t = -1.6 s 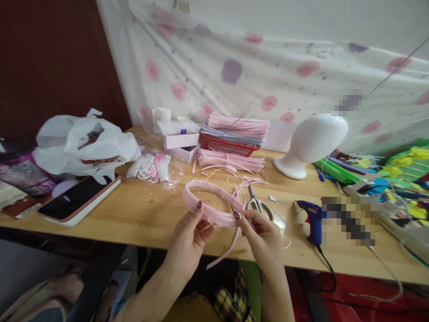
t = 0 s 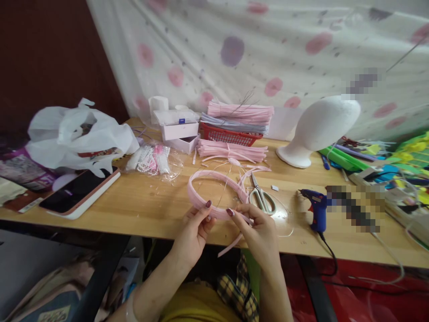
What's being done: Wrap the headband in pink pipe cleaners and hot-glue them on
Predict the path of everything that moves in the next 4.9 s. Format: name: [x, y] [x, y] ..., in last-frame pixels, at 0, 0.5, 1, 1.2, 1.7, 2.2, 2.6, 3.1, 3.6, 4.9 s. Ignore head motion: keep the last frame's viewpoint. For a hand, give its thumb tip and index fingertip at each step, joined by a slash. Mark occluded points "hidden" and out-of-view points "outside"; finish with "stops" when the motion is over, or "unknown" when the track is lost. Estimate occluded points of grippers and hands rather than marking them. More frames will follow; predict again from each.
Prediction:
pink pipe-cleaner headband: [217, 213] [218, 212] [218, 213] [218, 212] [220, 210] [218, 205] [226, 206] [228, 222] [236, 209] [224, 211]
left hand: [212, 205]/[206, 208] [213, 206]/[205, 206] [210, 203]/[205, 203] [211, 204]/[206, 204] [215, 206]/[212, 206] [226, 212]/[226, 205] [207, 195]/[206, 198] [207, 194]/[202, 195] [215, 202]/[209, 202] [207, 203]/[204, 201]
right hand: [230, 210]/[233, 217] [233, 206]/[232, 216] [233, 208]/[234, 217] [233, 207]/[233, 214] [243, 206]/[239, 210] [252, 207]/[247, 211] [256, 205]/[251, 209] [256, 214]/[252, 220] [263, 208]/[256, 211] [251, 214]/[242, 210]

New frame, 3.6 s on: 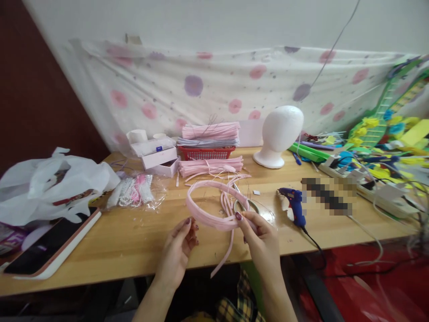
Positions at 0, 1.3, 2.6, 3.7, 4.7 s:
pink pipe-cleaner headband: [216, 223] [206, 228] [194, 225] [198, 227] [195, 226]
blue hot glue gun: [294, 200] [294, 200] [294, 200] [293, 197] [247, 241]
left hand: [196, 221]/[192, 222] [190, 224]/[186, 222] [198, 227]/[198, 226] stops
right hand: [238, 216]/[235, 220] [230, 224]/[223, 223] [217, 225]/[215, 228] [282, 198]/[288, 200] [236, 241]/[247, 259]

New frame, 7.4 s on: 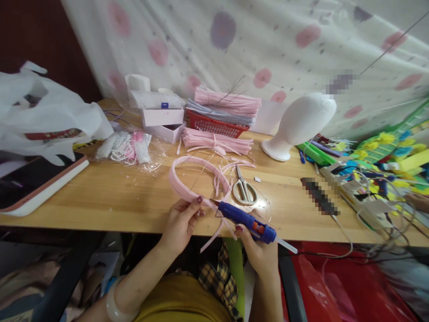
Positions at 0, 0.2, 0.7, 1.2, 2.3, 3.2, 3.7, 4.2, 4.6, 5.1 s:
blue hot glue gun: [247, 223] [247, 223] [248, 223] [248, 223] [248, 223] [299, 204] stops
right hand: [235, 220]/[244, 237] [236, 220]/[245, 238] [236, 220]/[241, 236] [236, 221]/[239, 234] [236, 221]/[241, 237] [292, 204]/[292, 210] [219, 224]/[220, 214] [230, 204]/[230, 211] [237, 194]/[237, 198] [236, 193]/[235, 184]

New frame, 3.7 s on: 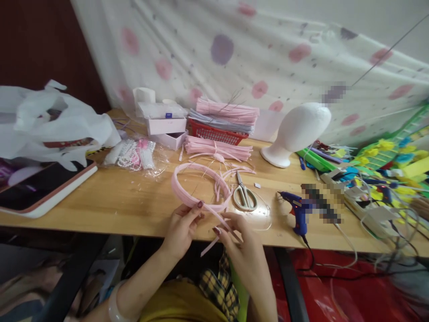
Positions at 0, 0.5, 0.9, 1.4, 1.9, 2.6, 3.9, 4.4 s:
pink pipe-cleaner headband: [198, 203] [200, 204] [201, 204] [204, 205] [210, 213] [213, 212] [217, 210] [214, 208]
left hand: [204, 205]/[201, 205] [203, 203]/[203, 202] [205, 204]/[204, 204] [199, 201]/[201, 201] [192, 196]/[188, 195] [206, 204]/[204, 202] [210, 207]/[207, 204] [206, 205]/[204, 203]
right hand: [219, 228]/[220, 218] [229, 208]/[230, 216] [237, 198]/[237, 203] [236, 197]/[235, 189] [237, 210]/[236, 216] [233, 210]/[231, 216] [246, 215]/[243, 219] [297, 229]/[284, 226]

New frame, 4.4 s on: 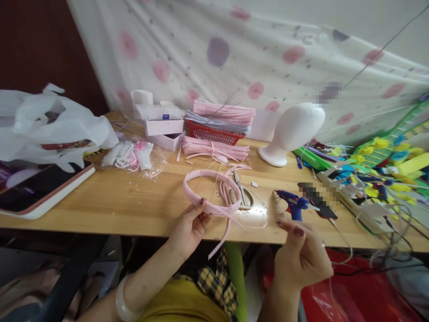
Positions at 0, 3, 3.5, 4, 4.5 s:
blue hot glue gun: [294, 203] [294, 203] [294, 203] [294, 203] [304, 204]
left hand: [202, 204]/[200, 202] [209, 206]/[202, 204] [209, 206]/[202, 204] [207, 209]/[202, 205] [212, 208]/[203, 206]

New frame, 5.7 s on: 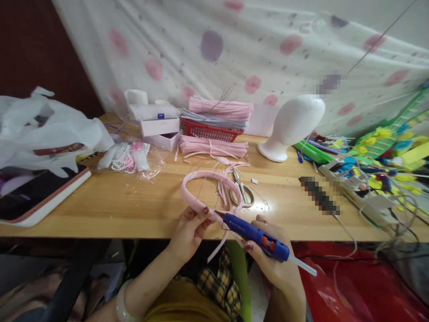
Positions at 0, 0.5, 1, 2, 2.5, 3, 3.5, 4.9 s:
pink pipe-cleaner headband: [210, 214] [210, 213] [209, 214] [211, 213] [212, 213] [212, 213] [211, 211] [203, 204]
blue hot glue gun: [257, 236] [255, 237] [255, 237] [298, 199] [291, 199] stops
left hand: [210, 210]/[205, 209] [211, 210]/[205, 209] [211, 210]/[205, 208] [210, 210]/[206, 209] [210, 209]/[205, 208] [211, 209]/[206, 209] [210, 208]/[205, 209] [215, 203]/[209, 202]
right hand: [244, 238]/[254, 251] [240, 238]/[252, 250] [239, 235]/[255, 251] [287, 194]/[289, 199] [305, 215]/[313, 219] [242, 223]/[236, 229] [240, 207]/[242, 216] [252, 196]/[248, 198]

